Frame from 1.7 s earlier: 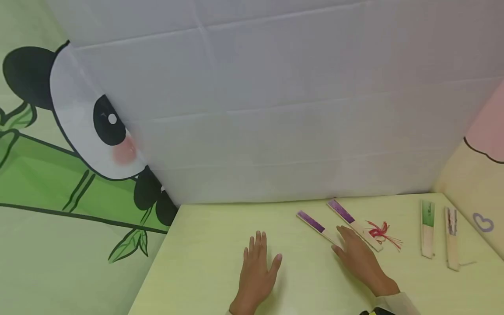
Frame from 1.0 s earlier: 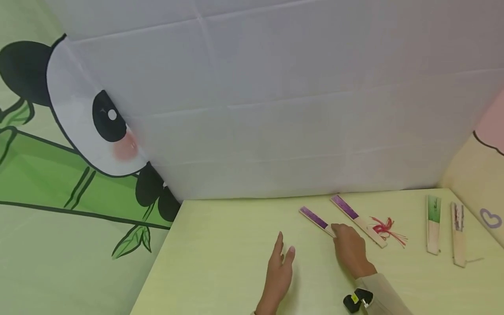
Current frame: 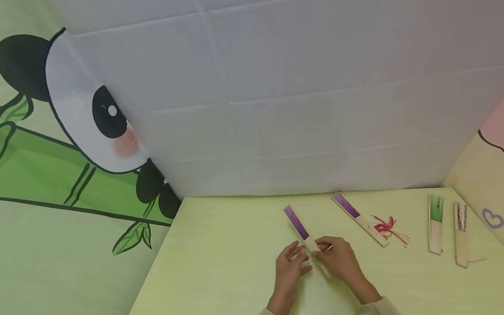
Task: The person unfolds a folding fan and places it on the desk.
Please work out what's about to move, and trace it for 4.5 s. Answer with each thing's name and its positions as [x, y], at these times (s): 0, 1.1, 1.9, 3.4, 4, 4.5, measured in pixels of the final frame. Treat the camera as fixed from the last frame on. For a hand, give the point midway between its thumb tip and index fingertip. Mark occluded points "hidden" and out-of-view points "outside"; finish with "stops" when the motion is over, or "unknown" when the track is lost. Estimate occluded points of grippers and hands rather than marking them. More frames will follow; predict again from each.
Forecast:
purple folding fan: [307, 241] [303, 251] [300, 239] [306, 235] [295, 231] [267, 219]
left hand: [295, 244] [297, 251] [288, 249] [274, 251] [259, 248] [236, 238]
right hand: [306, 248] [300, 252] [308, 245] [322, 246] [311, 245] [281, 229]

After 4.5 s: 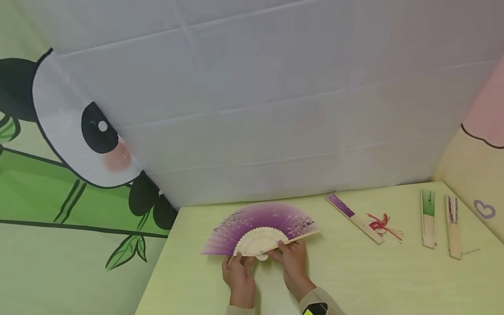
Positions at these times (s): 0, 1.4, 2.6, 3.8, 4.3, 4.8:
purple folding fan: [261, 228] [236, 226] [230, 234] stops
purple folding fan with red tassel: [355, 218] [355, 218] [355, 218] [355, 218] [357, 230] [356, 231]
left hand: [230, 249] [212, 242] [246, 255] [289, 254] [299, 251] [308, 248]
right hand: [276, 238] [251, 234] [297, 235] [360, 228] [357, 231] [355, 234]

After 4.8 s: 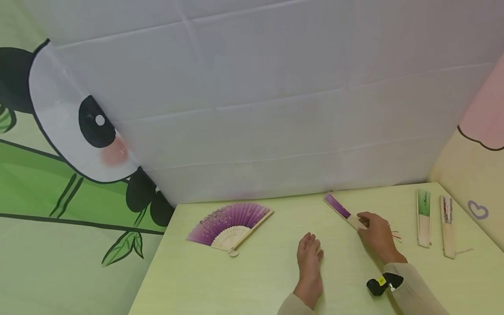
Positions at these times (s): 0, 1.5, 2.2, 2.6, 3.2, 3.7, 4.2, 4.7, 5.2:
purple folding fan with red tassel: [352, 218] [323, 242] [318, 239] [316, 239] [315, 237] [313, 234] [311, 232] [310, 228] [309, 225]
left hand: [307, 236] [317, 244] [308, 245] [299, 246] [292, 247] [285, 248] [279, 248] [275, 248] [273, 247]
right hand: [350, 222] [320, 240] [319, 242] [323, 239] [326, 239] stops

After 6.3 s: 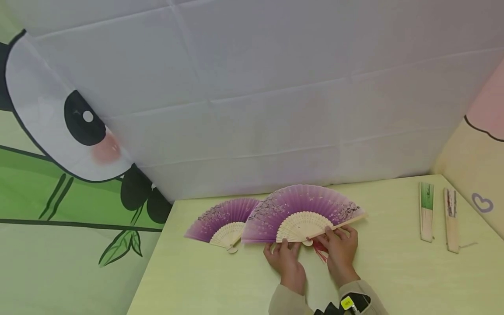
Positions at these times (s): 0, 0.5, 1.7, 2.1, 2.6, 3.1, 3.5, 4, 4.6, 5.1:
green folding fan: [427, 211] [427, 211] [427, 211] [427, 211] [427, 211] [427, 211] [428, 210] [425, 211] [408, 213] [378, 220]
left hand: [272, 237] [278, 236] [301, 239] [321, 237] [329, 234] [339, 229] [343, 225] [345, 225] [349, 227] [356, 225]
right hand: [326, 224] [327, 223] [362, 224] [383, 221] [406, 215] [414, 212] [418, 211] [422, 212] [404, 216] [374, 223]

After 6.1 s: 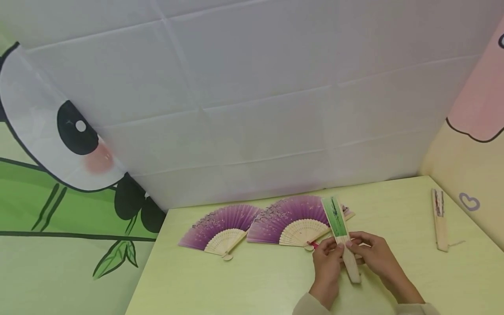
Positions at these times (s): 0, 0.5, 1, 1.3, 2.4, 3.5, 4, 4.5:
green folding fan: [342, 238] [338, 236] [334, 233] [331, 232] [330, 225] [336, 220] [344, 216] [360, 212]
left hand: [335, 239] [328, 237] [322, 237] [317, 237] [296, 240] [292, 242] [300, 239] [318, 232]
right hand: [339, 238] [339, 239] [338, 237] [339, 236] [346, 230] [360, 231] [370, 231] [386, 227]

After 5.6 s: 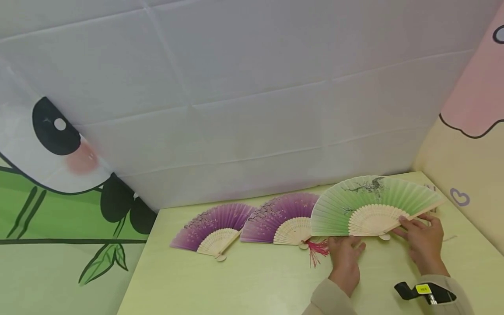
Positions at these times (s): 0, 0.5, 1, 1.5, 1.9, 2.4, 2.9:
left hand: [341, 232] [344, 235] [343, 235] [344, 238] [353, 240] [370, 235] [380, 236]
right hand: [398, 215] [396, 212] [397, 213] [409, 213] [423, 212] [430, 214] [436, 220]

